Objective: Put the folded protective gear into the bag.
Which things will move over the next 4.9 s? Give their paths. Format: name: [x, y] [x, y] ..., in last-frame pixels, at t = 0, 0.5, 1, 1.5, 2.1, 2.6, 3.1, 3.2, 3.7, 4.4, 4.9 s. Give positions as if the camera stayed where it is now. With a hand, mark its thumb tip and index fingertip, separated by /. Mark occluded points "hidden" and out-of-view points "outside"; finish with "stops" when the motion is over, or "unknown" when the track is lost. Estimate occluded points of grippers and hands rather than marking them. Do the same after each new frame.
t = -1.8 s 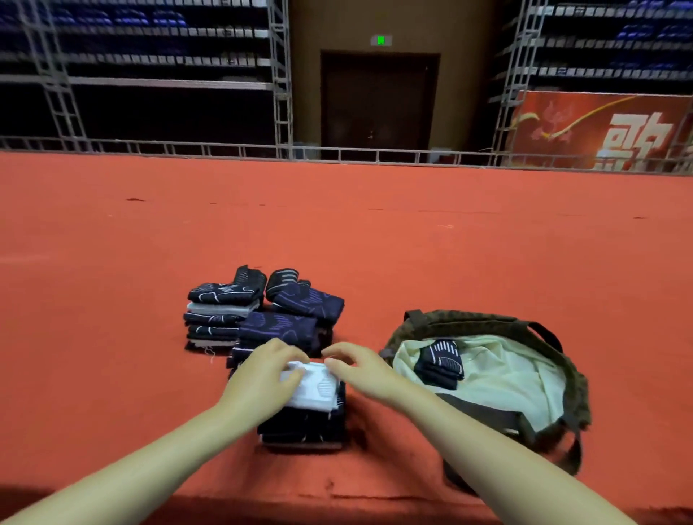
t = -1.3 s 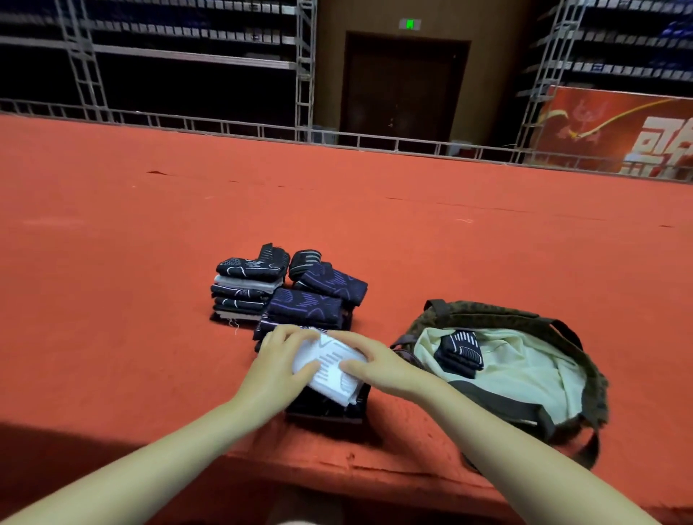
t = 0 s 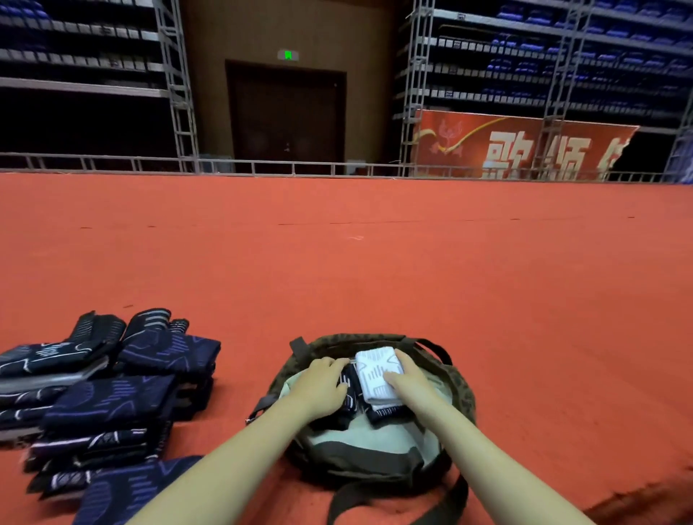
navy bundle of folded sleeves: [135, 493] [135, 493] [135, 493] [135, 493] [135, 493] outside [174, 473] [207, 437] [346, 406] [415, 372] [429, 374]
left hand: [345, 380]/[347, 356] [353, 371]/[351, 347] [362, 381]/[366, 367] [274, 395]/[291, 371] [134, 504]/[132, 450] [134, 511]/[136, 459] [153, 442]/[127, 400] [182, 414]/[157, 383] [325, 387]/[328, 353] [377, 396]/[378, 379] [422, 376]/[424, 347]
right hand: [391, 376]/[384, 356] [376, 380]/[390, 351] [418, 380]/[412, 360] [341, 386]/[332, 366] [166, 490]/[170, 456] unknown

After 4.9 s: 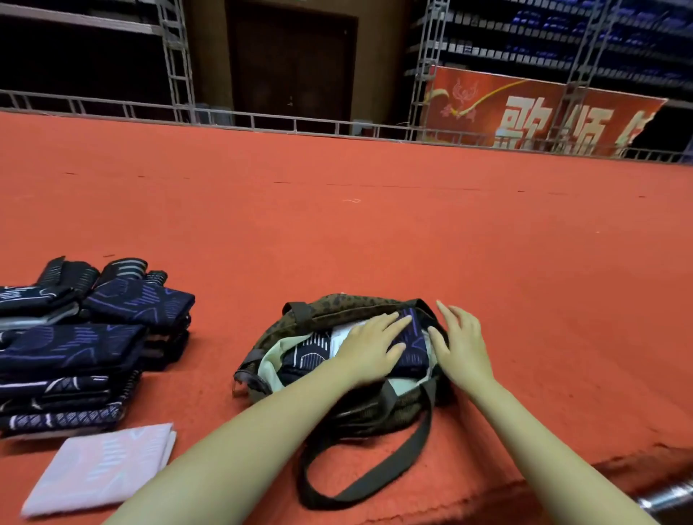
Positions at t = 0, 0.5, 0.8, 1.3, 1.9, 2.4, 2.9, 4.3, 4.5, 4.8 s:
pink folded sleeve: [102, 469] [102, 469] [102, 469] [102, 469] [85, 479] [175, 440] [192, 435] hidden [253, 385] [331, 344]
navy folded sleeve: [70, 347] [70, 347] [70, 347] [70, 347] [70, 347] [86, 354] [79, 365] hidden hidden [304, 374]
left hand: [402, 342]/[407, 314] [407, 343]/[408, 331] [359, 327]/[362, 313] [246, 312]/[262, 295] [5, 405]/[40, 392] [90, 357]/[106, 317] [91, 340]/[117, 289] unknown
right hand: [433, 327]/[440, 306] [436, 307]/[421, 304] [434, 324]/[434, 315] [294, 343]/[285, 329] [113, 464]/[128, 446] [203, 417]/[209, 410] [223, 418]/[221, 373] unknown

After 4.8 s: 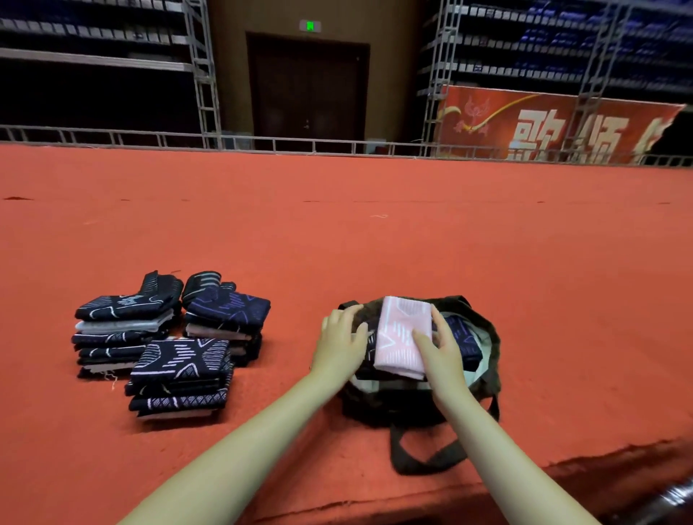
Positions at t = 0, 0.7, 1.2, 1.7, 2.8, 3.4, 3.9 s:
pink folded sleeve: [403, 337] [389, 327] [362, 324] [363, 327] stops
navy folded sleeve: [379, 363] [389, 357] [360, 358] [358, 359] hidden hidden hidden
dark bundle of sleeves with lilac stripes: [182, 362] [182, 362] [182, 362] [182, 362] [192, 376] [219, 323] [341, 325]
left hand: [361, 324]/[360, 305] [350, 290]/[352, 284] [331, 297]/[337, 289] [325, 300]/[333, 291] [169, 376]/[164, 344] [180, 320]/[145, 291] [318, 311]/[304, 280]
right hand: [416, 331]/[426, 304] [400, 329]/[389, 323] [371, 322]/[377, 300] [361, 328]/[372, 314] [189, 368]/[185, 344] [232, 319]/[231, 295] [346, 320]/[356, 288]

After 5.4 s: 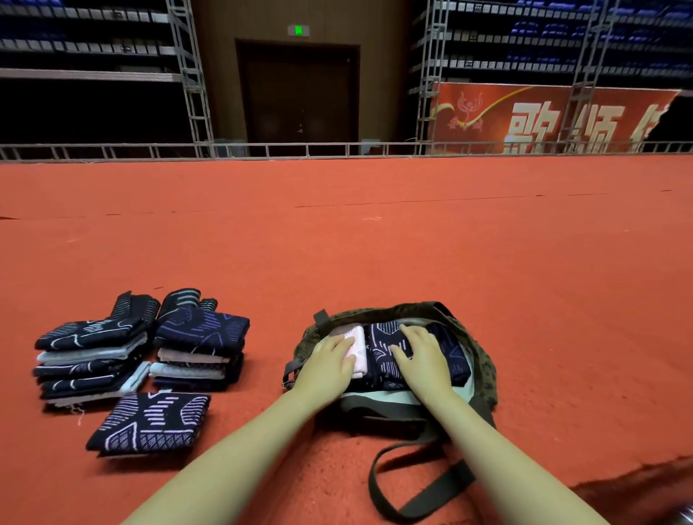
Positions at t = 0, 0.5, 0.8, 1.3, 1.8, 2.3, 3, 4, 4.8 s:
dark bundle of sleeves with lilac lattice: [151, 423] [151, 423] [153, 432] [135, 454] [262, 380] [433, 357] [433, 338] [441, 339] [441, 339]
pink folded sleeve: hidden hidden hidden hidden [150, 427] [150, 427] [150, 427] [150, 427] [164, 424]
left hand: [349, 352]/[350, 334] [226, 368]/[242, 362] [173, 419]/[187, 389] [172, 416]/[196, 378] [257, 350]/[248, 314] [382, 341]/[388, 322] [390, 351]/[395, 330] [380, 322]/[391, 318] [153, 420]/[165, 396]
right hand: [394, 343]/[403, 321] [326, 336]/[322, 322] [237, 387]/[232, 372] [209, 418]/[207, 407] [285, 361]/[302, 320] [444, 342]/[446, 313] [438, 319]/[442, 291] [451, 300]/[443, 290] [232, 347]/[232, 336]

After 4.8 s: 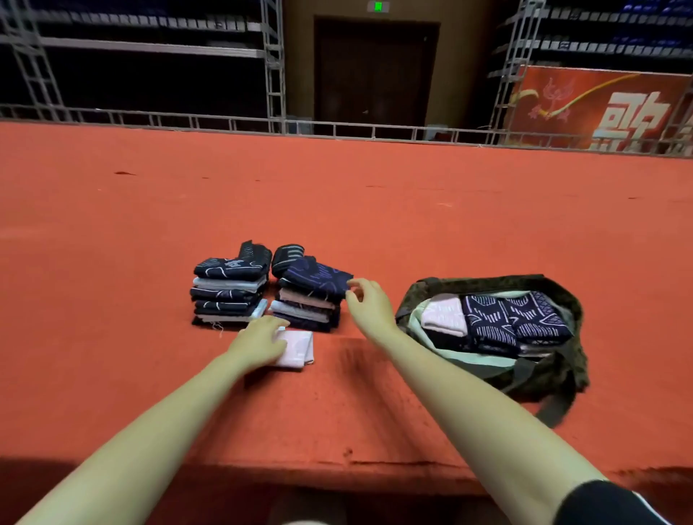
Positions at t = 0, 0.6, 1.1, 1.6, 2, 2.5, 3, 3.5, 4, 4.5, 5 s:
pink folded sleeve: [286, 349] [291, 345] [297, 341] [346, 332] [384, 325] [428, 317] [430, 324] hidden hidden hidden hidden
navy folded sleeve: [316, 278] [308, 284] [329, 271] [395, 322] [456, 319] [453, 303] [440, 301] [442, 309] [440, 305] [443, 314] [450, 311]
right hand: [350, 294]/[347, 286] [316, 289]/[319, 269] [332, 268]/[341, 243] [406, 314]/[408, 288] [462, 313]/[477, 282] [463, 295]/[474, 280] [450, 289]/[456, 272] [452, 298]/[455, 282] [437, 302]/[435, 285] [448, 304]/[445, 296] [367, 270]/[364, 262]

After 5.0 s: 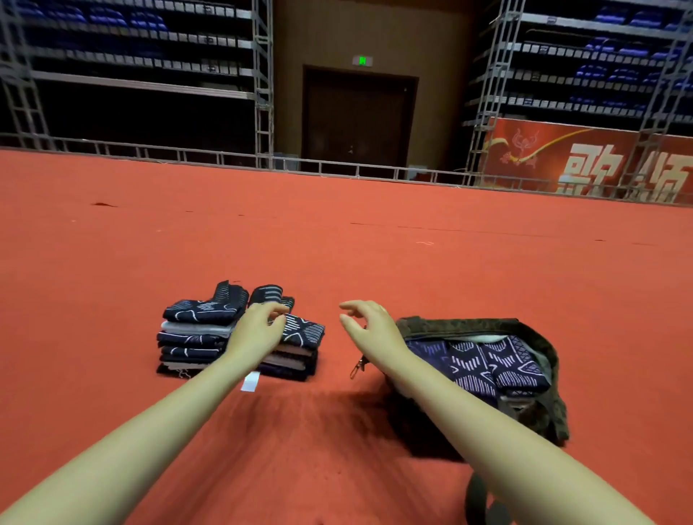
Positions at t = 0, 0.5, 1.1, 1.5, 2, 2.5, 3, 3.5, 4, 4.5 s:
black bundle of sleeves with white stripes: [295, 332] [285, 330] [297, 330] [407, 338] [481, 369] [458, 349] [460, 358] [471, 352] stops
left hand: [280, 318]/[288, 311] [280, 338]/[262, 321] [277, 329]/[256, 303] [384, 327]/[379, 298] [432, 350]/[432, 338] [431, 350]/[419, 322] [430, 349]/[423, 328] [342, 332]/[350, 319] [263, 364]/[258, 349] [260, 360]/[255, 349]
right hand: [342, 316]/[339, 307] [283, 332]/[286, 325] [305, 328]/[307, 301] [415, 336]/[425, 297] [494, 365]/[483, 342] [461, 346]/[474, 320] [454, 354]/[463, 337] [407, 327]/[411, 309] [306, 339]/[306, 329] [282, 339]/[281, 337]

